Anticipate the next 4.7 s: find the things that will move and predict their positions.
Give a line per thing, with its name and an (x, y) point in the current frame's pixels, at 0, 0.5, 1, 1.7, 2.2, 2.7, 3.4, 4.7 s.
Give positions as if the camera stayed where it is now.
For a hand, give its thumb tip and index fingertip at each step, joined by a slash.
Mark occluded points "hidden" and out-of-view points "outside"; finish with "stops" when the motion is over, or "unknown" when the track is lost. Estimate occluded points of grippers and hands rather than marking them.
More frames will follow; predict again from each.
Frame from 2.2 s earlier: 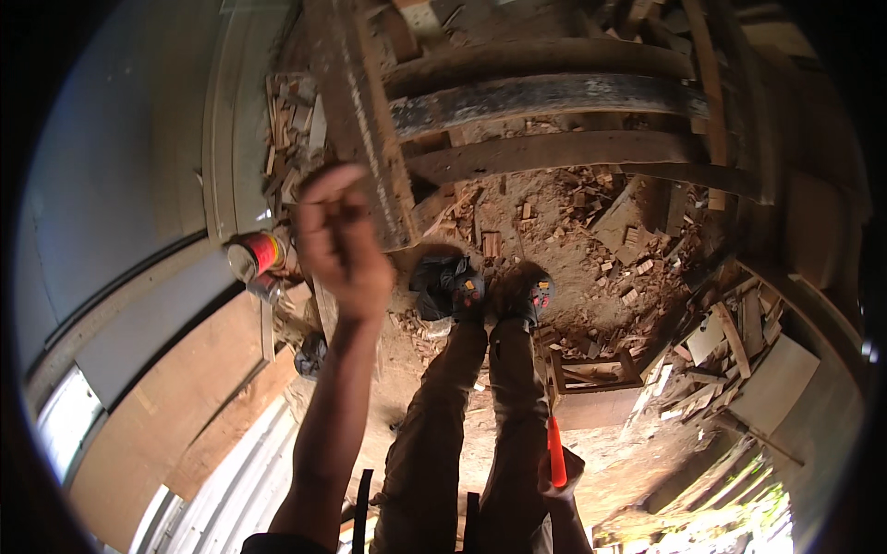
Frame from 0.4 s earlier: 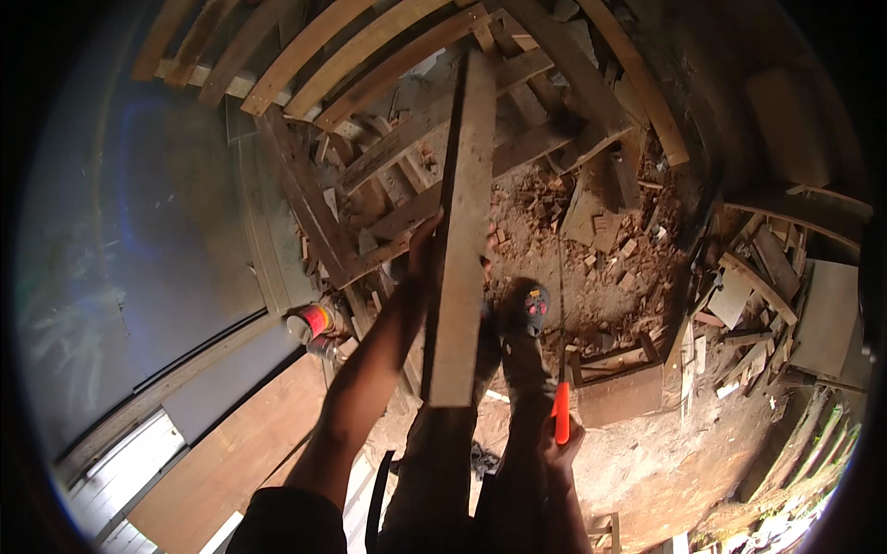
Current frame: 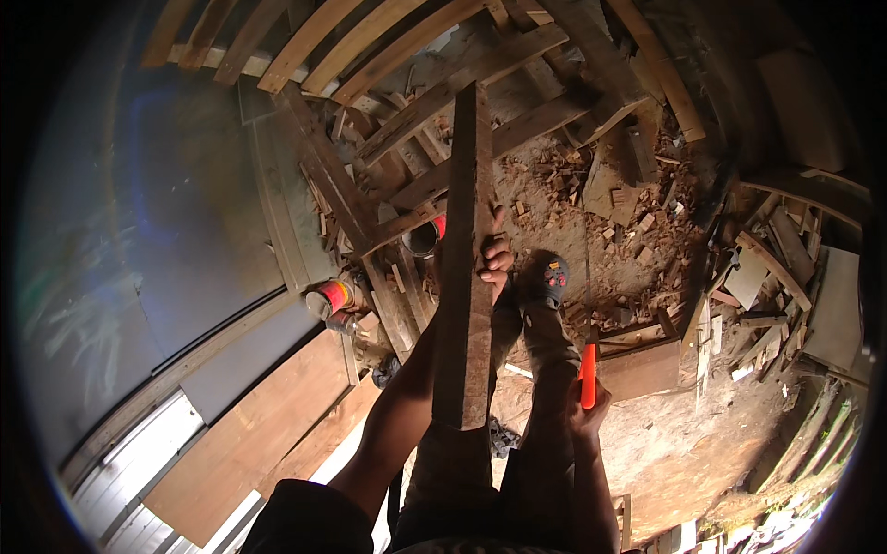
hand saw with orange handle: (589, 332) (582, 339) (615, 335) (753, 289) (730, 219) (676, 191) (674, 193) (676, 199)
plank with worn black paint: (466, 256) (474, 257) (488, 257) (587, 301) (602, 206) (617, 175) (613, 175) (614, 166)
left hand: (444, 237)/(501, 210) (437, 255)/(513, 238) (533, 313)/(532, 283) (639, 317)/(616, 295) (602, 187)/(598, 199) (616, 175)/(615, 183) (631, 141)/(620, 152) (628, 136)/(619, 146)
right hand: (575, 379)/(579, 393) (570, 390)/(575, 403) (600, 405)/(597, 393) (742, 339)/(733, 331) (727, 265)/(724, 258) (680, 234)/(681, 235) (676, 236)/(678, 237) (680, 244)/(682, 239)

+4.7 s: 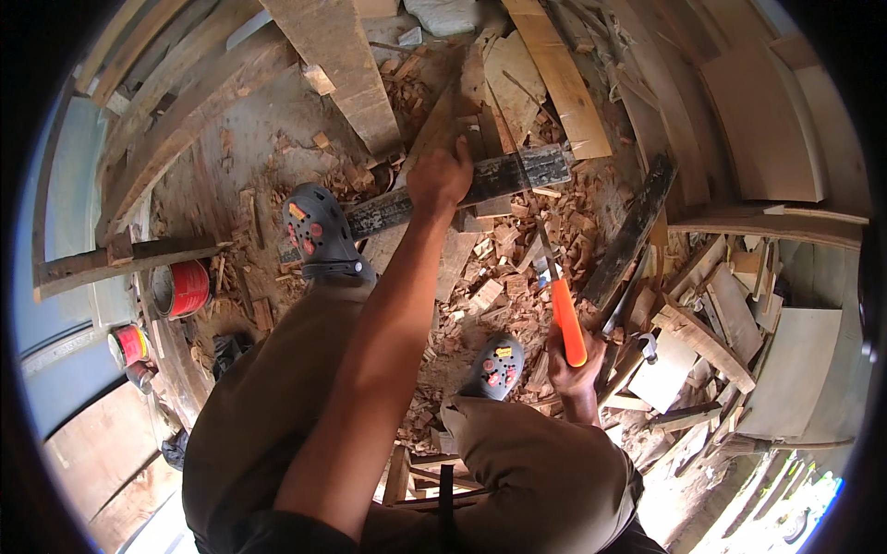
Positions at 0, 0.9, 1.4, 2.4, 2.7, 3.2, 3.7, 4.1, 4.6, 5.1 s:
hand saw with orange handle: (546, 252) (555, 257) (533, 186) (542, 195) (555, 287) (555, 272) (536, 159) (536, 166) (550, 236) (521, 146)
plank with worn black paint: (430, 195) (435, 196) (428, 193) (428, 198) (421, 196) (424, 194) (427, 182) (423, 176) (416, 176) (420, 169)
left hand: (462, 141)/(450, 165) (464, 141)/(453, 165) (459, 139)/(453, 154) (461, 140)/(454, 146) (456, 143)/(447, 165) (461, 138)/(447, 149) (458, 134)/(448, 154) (454, 132)/(443, 146) (442, 128)/(433, 148) (443, 122)/(435, 135)
right hand: (547, 337)/(552, 329) (557, 319)/(554, 316) (536, 271)/(539, 279) (549, 274)/(554, 294) (552, 349)/(559, 349) (556, 325)/(560, 303) (550, 264)/(555, 278) (555, 278)/(551, 271) (564, 296)/(563, 278) (534, 219)/(539, 232)

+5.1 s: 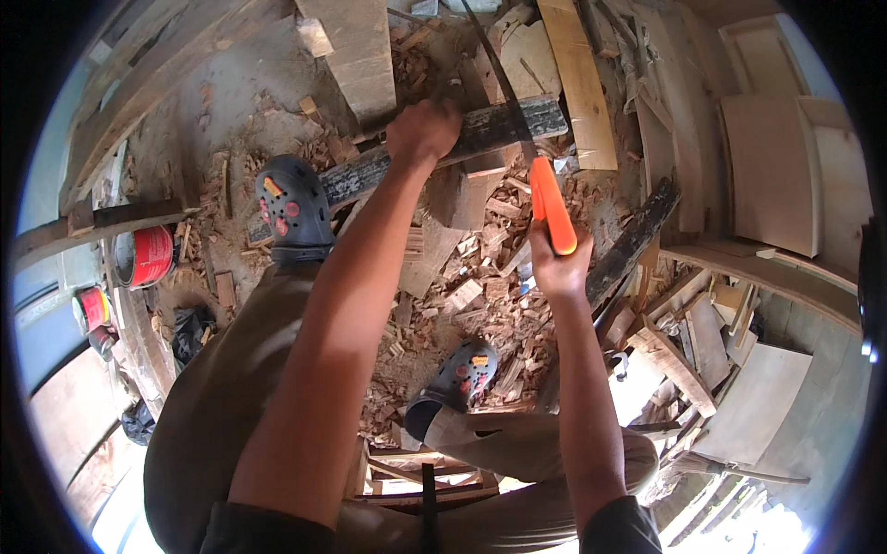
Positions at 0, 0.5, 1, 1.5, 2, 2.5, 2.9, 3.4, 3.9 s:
hand saw with orange handle: (529, 145) (532, 237) (528, 235) (527, 252) (519, 255) (519, 253) (520, 248) (517, 214) (520, 197)
plank with worn black paint: (413, 152) (410, 200) (409, 203) (409, 203) (409, 203) (409, 203) (403, 199) (405, 176) (401, 165)
short brown wood block: (478, 100) (478, 100) (494, 115) (504, 114) (496, 111) (454, 135) (436, 131) stops
left hand: (445, 104)/(434, 116) (480, 152)/(445, 160) (508, 156)/(469, 137) (497, 153)/(461, 116) (488, 145)/(456, 113) (461, 127)/(406, 124) (423, 154)/(399, 173) (406, 135)/(397, 143) (411, 126)/(400, 139)
right hand: (531, 227)/(534, 241) (511, 312)/(512, 315) (505, 315)/(508, 315) (502, 332)/(504, 330) (499, 330)/(500, 331) (497, 329)/(497, 329) (497, 325)/(499, 326) (489, 298)/(492, 298) (503, 276)/(502, 285)

